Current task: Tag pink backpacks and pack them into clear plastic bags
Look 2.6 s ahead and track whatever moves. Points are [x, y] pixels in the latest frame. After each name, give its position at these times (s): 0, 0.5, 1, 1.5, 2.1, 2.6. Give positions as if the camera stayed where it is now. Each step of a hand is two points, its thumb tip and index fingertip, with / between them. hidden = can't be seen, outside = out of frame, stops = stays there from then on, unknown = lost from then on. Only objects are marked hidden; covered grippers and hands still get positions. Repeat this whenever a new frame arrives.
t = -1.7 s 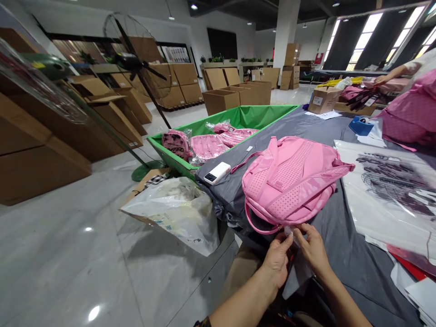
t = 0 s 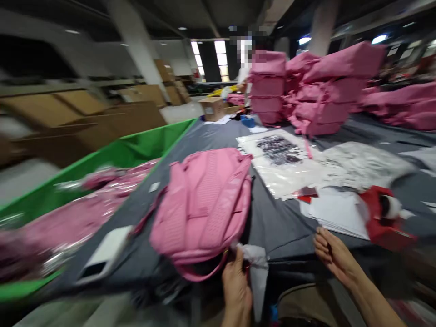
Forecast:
white tissue paper wrap with red tag: [255, 272] [252, 271] [252, 268] [249, 261] [250, 266] [240, 265]
left hand: [241, 243]/[243, 249] [239, 249]/[242, 240] [233, 245]/[238, 238] [235, 246]/[235, 242] [232, 252]/[230, 248] [224, 246]/[228, 256]
right hand: [319, 226]/[326, 239] [240, 241]/[244, 242] [240, 239]/[245, 242] [238, 245]/[243, 246] [229, 247]/[240, 255] [232, 246]/[230, 244]

